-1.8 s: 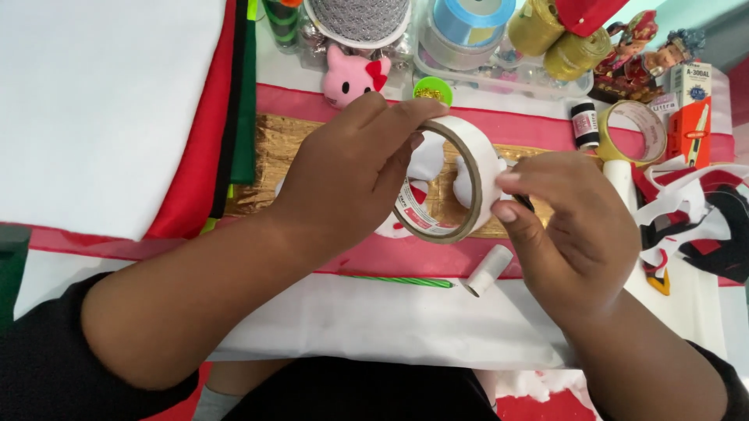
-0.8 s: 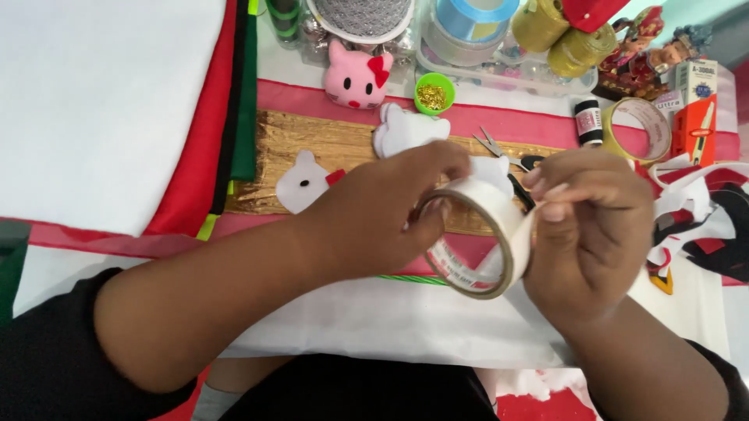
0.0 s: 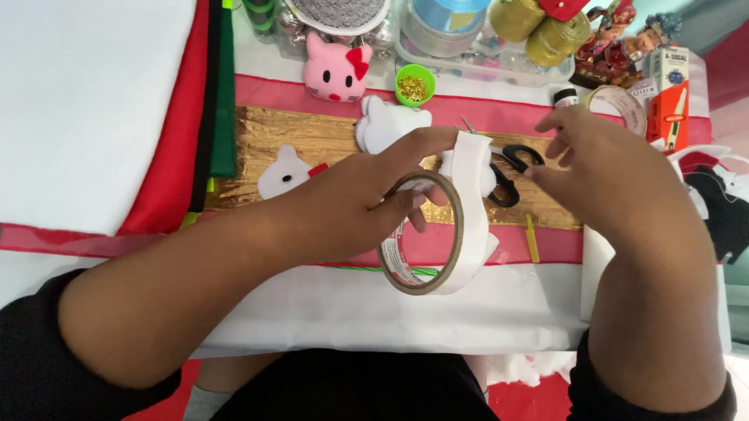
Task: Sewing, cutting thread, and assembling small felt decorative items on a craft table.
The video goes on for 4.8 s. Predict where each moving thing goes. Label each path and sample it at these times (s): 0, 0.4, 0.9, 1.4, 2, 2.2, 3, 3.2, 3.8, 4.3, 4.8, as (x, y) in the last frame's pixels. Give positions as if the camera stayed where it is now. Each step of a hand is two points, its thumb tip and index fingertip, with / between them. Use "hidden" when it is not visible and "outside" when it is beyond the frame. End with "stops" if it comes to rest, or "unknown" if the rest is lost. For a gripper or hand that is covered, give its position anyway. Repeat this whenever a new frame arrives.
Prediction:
white double-sided tape roll: (428, 233) (417, 238) (414, 241) (413, 246) (413, 246) (413, 246) (415, 242) (413, 197) (442, 169) (463, 172) (537, 143)
black-handled scissors: (501, 164) (512, 154) (573, 198) (545, 206) (537, 200) (537, 200) (528, 182) (529, 137) (539, 165) stops
small strip of double-sided tape: hidden hidden hidden hidden hidden hidden (479, 145) (440, 91) hidden hidden hidden
left hand: (417, 193)/(457, 146) (412, 192)/(455, 145) (405, 200)/(469, 146) (394, 211)/(475, 162) (397, 212)/(473, 162) (395, 209)/(475, 159) (400, 200)/(468, 143) (391, 151)/(433, 89) (426, 176)/(443, 112) (435, 179)/(456, 115) (442, 176)/(451, 99)
right hand: (538, 173)/(546, 136) (517, 185)/(524, 147) (579, 239)/(537, 178) (546, 223)/(516, 188) (544, 229)/(516, 183) (546, 224)/(519, 181) (524, 216)/(505, 168) (539, 155)/(526, 133) (506, 196)/(497, 104) (509, 181)/(485, 106) (581, 116)/(566, 92)

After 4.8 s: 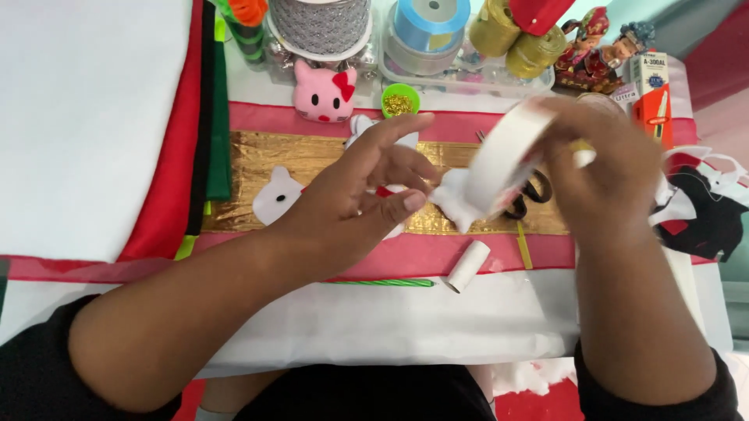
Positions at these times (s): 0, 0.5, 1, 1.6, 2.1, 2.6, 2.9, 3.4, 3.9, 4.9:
white double-sided tape roll: (515, 159) (613, 117) (596, 122) stops
small strip of double-sided tape: hidden (438, 173) (407, 142) (401, 128) (425, 205) (425, 203) (419, 189) (424, 194) (472, 155) (461, 193)
plain white stuffed felt cat head: (459, 199) (459, 199) (459, 199) (459, 199) (459, 199) (459, 199) (459, 199) (459, 199) (459, 199) (449, 223)
left hand: (422, 195)/(428, 123) (400, 198)/(434, 175) (375, 169)/(405, 138) (373, 161)/(397, 129) (419, 217)/(423, 213) (405, 205)/(414, 208) (399, 195)/(402, 195) (409, 197)/(406, 195) (406, 192)/(411, 192) (390, 186)/(397, 185)
right hand: (558, 130)/(541, 109) (660, 114)/(648, 94) (420, 201)/(404, 187) (417, 207)/(420, 199) (431, 206)/(434, 200) (435, 211)/(439, 191) (446, 191)/(449, 180) (435, 197)/(434, 198) (483, 152)/(490, 146) (475, 196)/(470, 207)

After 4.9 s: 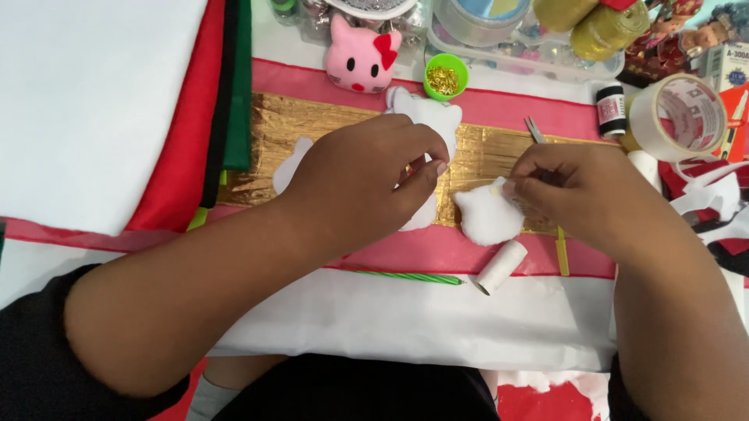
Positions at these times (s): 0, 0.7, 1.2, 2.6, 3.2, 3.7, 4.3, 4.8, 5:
black-handled scissors: (537, 134) (537, 134) (537, 134) (537, 134) (537, 134) (553, 166) (546, 152) (499, 185) (496, 183)
small strip of double-sided tape: (503, 181) (486, 210) (496, 180) (462, 193) (466, 208) (458, 185) (439, 140) (441, 120) (436, 120)
plain white stuffed felt cat head: (489, 214) (469, 212) stops
left hand: (430, 167)/(437, 167) (378, 198)/(376, 219) (380, 212)/(383, 227) (387, 195)/(423, 205) (453, 213)/(454, 224) (441, 191)/(453, 184) (432, 147)/(441, 143) (431, 135)/(439, 123) (430, 133)/(435, 128)
right hand: (520, 186)/(511, 197) (518, 201)/(494, 213) (511, 176)/(512, 191) (478, 191)/(482, 189) (477, 208)/(480, 206) (564, 177)/(576, 170) (562, 183)/(554, 136) (488, 223)/(489, 167) (489, 225)/(484, 169)

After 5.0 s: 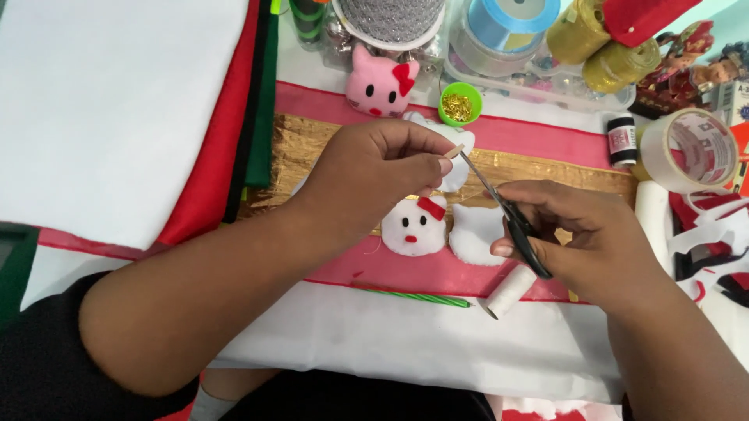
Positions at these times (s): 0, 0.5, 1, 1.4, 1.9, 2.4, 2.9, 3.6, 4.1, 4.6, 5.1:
black-handled scissors: (510, 215) (507, 215) (505, 213) (510, 214) (520, 200) (535, 203) (547, 212) (565, 173) (558, 196) (575, 206) (575, 206)
small strip of double-sided tape: (453, 152) (454, 157) (453, 160) (452, 160) (454, 164) (470, 144) (456, 146) hidden hidden hidden hidden
tiny red felt nose: (411, 239) (411, 239) (411, 239) (411, 239) (411, 239) (411, 239) (411, 239) (411, 239) (411, 239) (430, 204) (449, 168)
left hand: (447, 164)/(452, 158) (445, 164)/(453, 166) (442, 165)/(453, 167) (446, 166)/(452, 168) (448, 169)/(451, 168) (460, 157)/(472, 147) (453, 155)/(458, 157) (436, 152)/(446, 140) (425, 158)/(435, 152) (416, 153)/(432, 145) (405, 145)/(430, 127)
right hand: (500, 252)/(497, 198) (501, 251)/(497, 194) (501, 251)/(496, 193) (499, 250)/(495, 195) (496, 240)/(496, 191) (499, 248)/(493, 197) (501, 257)/(484, 201) (559, 199)/(545, 144) (563, 211)/(542, 169) (417, 235)/(419, 235) (454, 165)/(446, 172)

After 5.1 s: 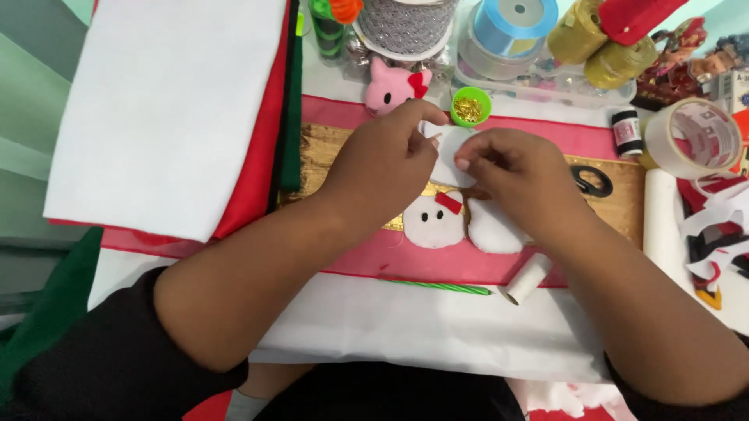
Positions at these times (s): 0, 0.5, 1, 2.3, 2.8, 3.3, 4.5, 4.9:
small strip of double-sided tape: hidden hidden hidden hidden hidden hidden (488, 158) (472, 143)
tiny red felt nose: (463, 165) (444, 161) (437, 164) hidden hidden hidden (493, 170) (478, 157)
flat white felt cat cutout: (448, 156) (448, 156) (448, 156) (446, 153) (471, 146) (464, 141) stops
left hand: (424, 144)/(445, 127) (417, 151)/(433, 122) (414, 150)/(427, 117) (429, 149)/(445, 121) (457, 139)/(469, 133) (438, 148)/(451, 149) (485, 167)/(485, 121) (468, 150)/(457, 103)
right hand: (468, 161)/(461, 168) (447, 158)/(438, 151) (448, 163)/(436, 155) (456, 155)/(450, 144) (478, 160)/(474, 153) (539, 124)/(537, 126) (505, 174)/(508, 163) (507, 172)/(489, 154)

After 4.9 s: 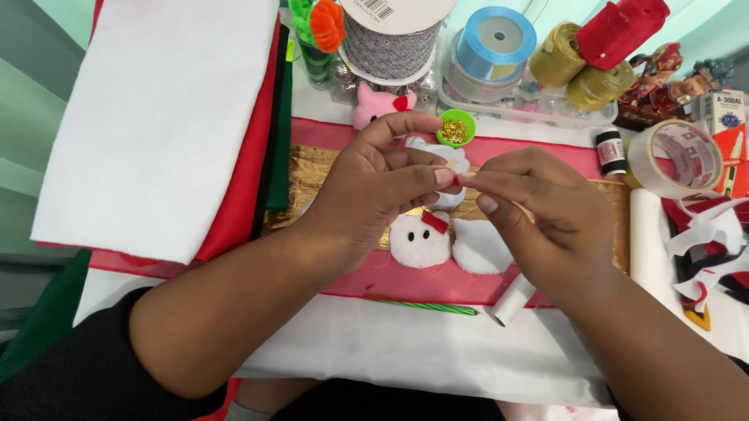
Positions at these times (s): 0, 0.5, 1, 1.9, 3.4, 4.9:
tiny red felt nose: (456, 181) (459, 190) (460, 186) (461, 188) (470, 179) (487, 165)
left hand: (447, 174)/(438, 129) (451, 182)/(441, 140) (453, 180)/(440, 140) (453, 183)/(437, 142) (455, 181)/(444, 144) (429, 144)/(423, 122)
right hand: (484, 196)/(467, 178) (477, 197)/(483, 186) (471, 190)/(472, 182) (468, 193)/(470, 183) (477, 183)/(480, 185) (498, 167)/(493, 175)

